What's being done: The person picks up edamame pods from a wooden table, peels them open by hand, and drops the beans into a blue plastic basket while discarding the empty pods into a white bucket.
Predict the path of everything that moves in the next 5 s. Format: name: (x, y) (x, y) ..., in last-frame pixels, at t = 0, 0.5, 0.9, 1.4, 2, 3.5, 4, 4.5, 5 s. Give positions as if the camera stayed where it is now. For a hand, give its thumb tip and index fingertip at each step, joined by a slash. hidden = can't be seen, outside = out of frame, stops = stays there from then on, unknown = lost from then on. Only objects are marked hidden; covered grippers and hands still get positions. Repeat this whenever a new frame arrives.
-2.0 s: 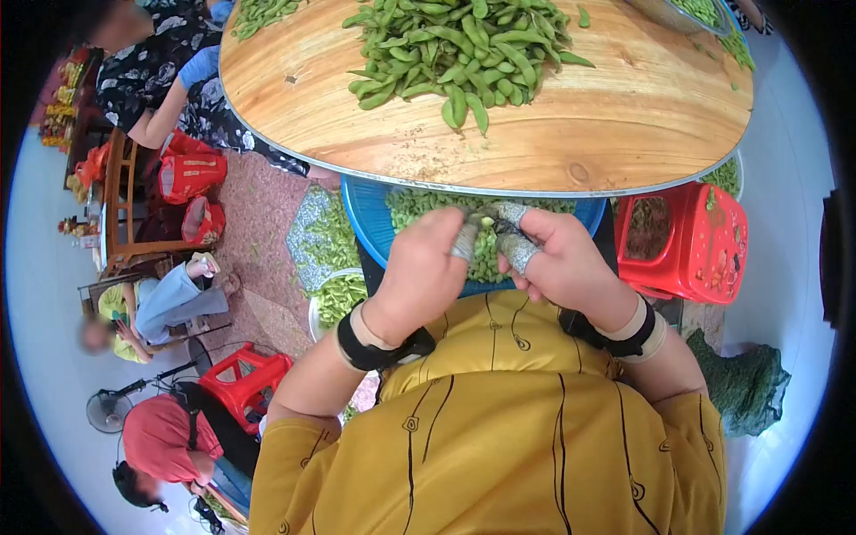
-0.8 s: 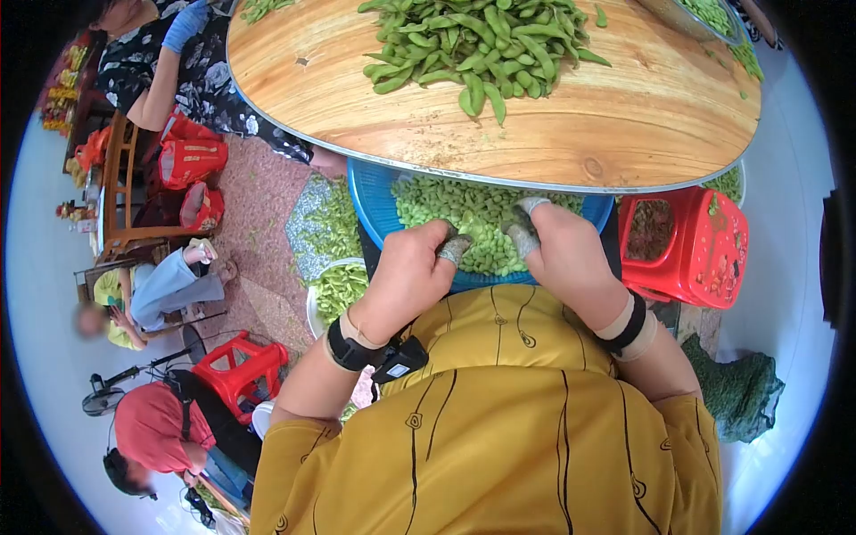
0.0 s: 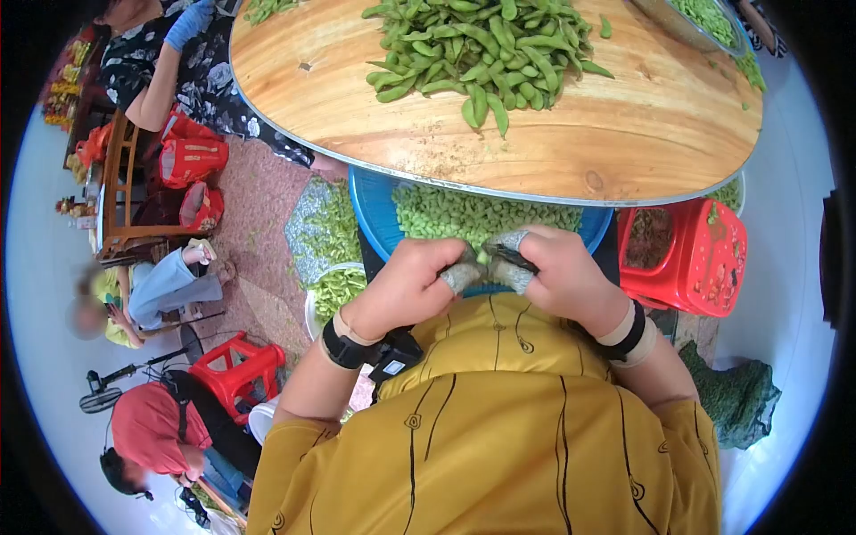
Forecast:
green edamame pod: (483, 255) (484, 279) (434, 271) hidden hidden hidden hidden hidden hidden
green edamame pod: (468, 114) (468, 114) (468, 114) (468, 114) hidden (511, 171) (508, 199) (502, 227) (401, 268)
left hand: (462, 260)/(460, 267) (472, 288)/(458, 294) (426, 277)/(421, 285) (364, 241)/(365, 232) (468, 132)/(449, 126) (496, 197)/(511, 179) (488, 214)/(500, 213) (470, 224)/(500, 227) (398, 275)/(388, 260)
right hand: (511, 273)/(502, 248) (505, 293)/(494, 271) (501, 255)/(509, 245) (508, 243)/(517, 237) (521, 253)/(521, 236) (544, 218)/(518, 173) (532, 227)/(504, 189) (520, 240)/(509, 220) (506, 260)/(499, 241)

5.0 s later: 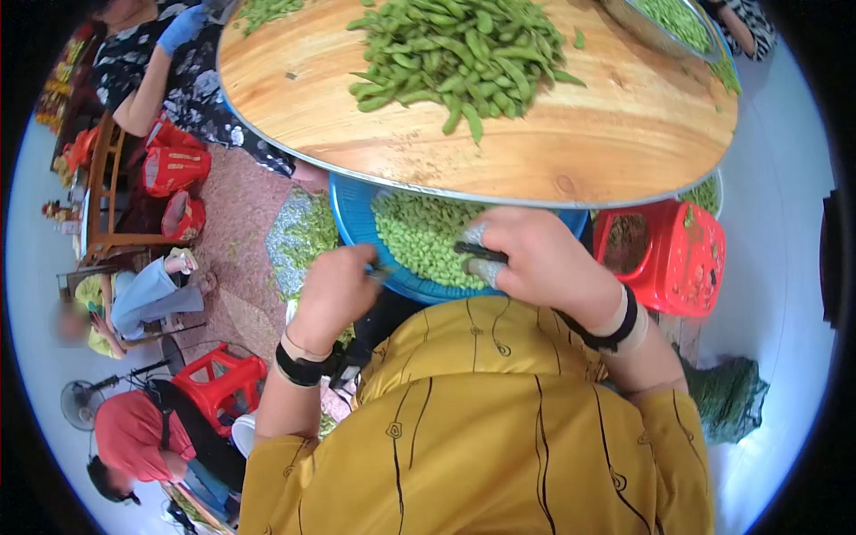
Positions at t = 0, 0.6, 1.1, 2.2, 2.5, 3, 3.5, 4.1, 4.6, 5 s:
green edamame pod: (452, 115) hidden hidden (496, 189) (499, 202) (493, 201) (480, 208) (484, 224) (465, 238) hidden
left hand: (377, 279)/(367, 265) (560, 332)/(582, 275) (589, 327)/(584, 314) (467, 208)/(474, 195) (492, 227)/(505, 225) (468, 220)/(471, 206) (460, 225)/(456, 215) (450, 250)/(477, 249) (434, 266)/(458, 262) (341, 260)/(348, 239)
right hand: (481, 262)/(474, 243) (447, 148)/(440, 140) (463, 151)/(471, 146) (502, 208)/(507, 182) (516, 197)/(506, 197) (516, 230)/(491, 197) (497, 230)/(477, 222) (500, 240)/(511, 217) (491, 255)/(500, 233) (484, 177)/(492, 162)

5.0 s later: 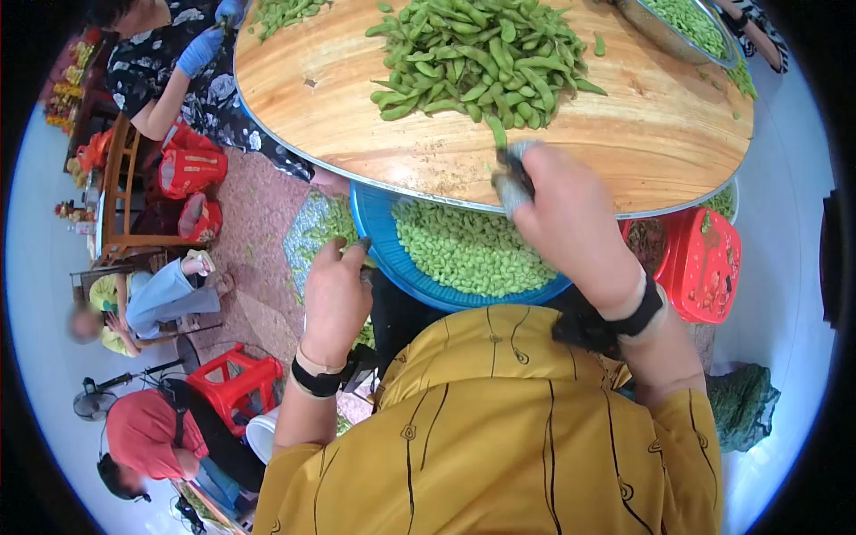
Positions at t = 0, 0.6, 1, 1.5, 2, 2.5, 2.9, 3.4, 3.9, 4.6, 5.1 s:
green edamame pod: (499, 135) (482, 186) (490, 199) (489, 217) (492, 218) (496, 234) (485, 253) (437, 240) hidden hidden hidden
green edamame pod: hidden hidden hidden hidden hidden hidden hidden hidden hidden (509, 183) (518, 208)
left hand: (364, 269)/(371, 248) (479, 207)/(494, 209) (469, 224)/(483, 215) (487, 236)/(485, 241) (477, 236)/(479, 239) (467, 269)/(496, 266) (470, 274)/(477, 235) (430, 272)/(435, 225) (491, 139)/(501, 124) (492, 200)/(500, 162) (485, 228)/(493, 162)
right hand: (510, 190)/(517, 175) (509, 229)/(510, 198) (523, 242)/(500, 203) (525, 235)/(493, 218) (532, 250)/(497, 234) (529, 241)/(533, 217) (518, 260)/(522, 248) (496, 284)/(506, 267) (529, 272)/(533, 256) (550, 236)/(536, 191) (552, 246)/(521, 206)

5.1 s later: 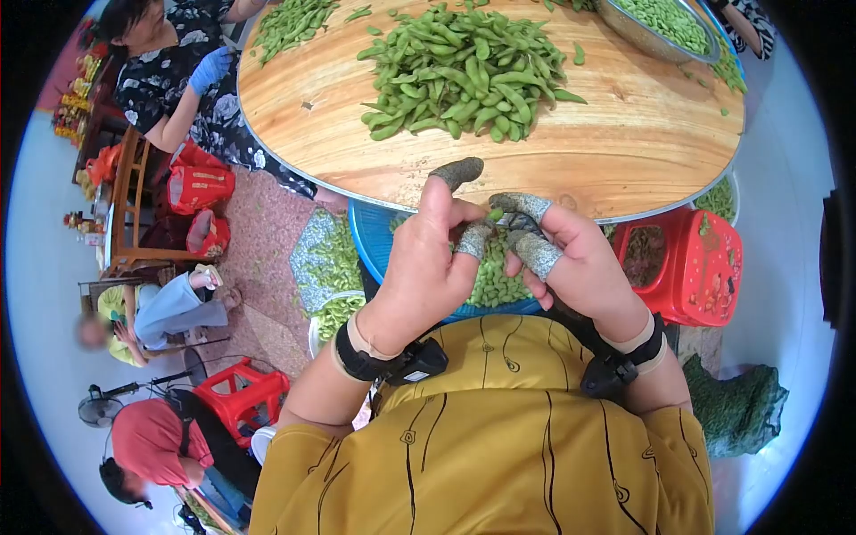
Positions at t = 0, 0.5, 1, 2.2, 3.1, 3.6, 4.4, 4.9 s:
green edamame pod: (494, 217) (498, 232) (488, 238) hidden hidden hidden hidden hidden
green edamame pod: (428, 124) (428, 124) (428, 124) (428, 144) (493, 232) (486, 220) (494, 316) (495, 274)
left hand: (463, 237)/(468, 175) (478, 232)/(504, 201) (471, 244)/(498, 222) (410, 173)/(415, 146) (472, 252)/(478, 250) (471, 244)/(467, 233) (476, 325)/(477, 334) (483, 286)/(484, 297)
right hand: (528, 252)/(498, 215) (517, 251)/(489, 231) (504, 261)/(487, 228) (496, 263)/(485, 234) (516, 240)/(488, 227) (510, 241)/(486, 231) (511, 310)/(505, 287) (505, 258)/(498, 256)

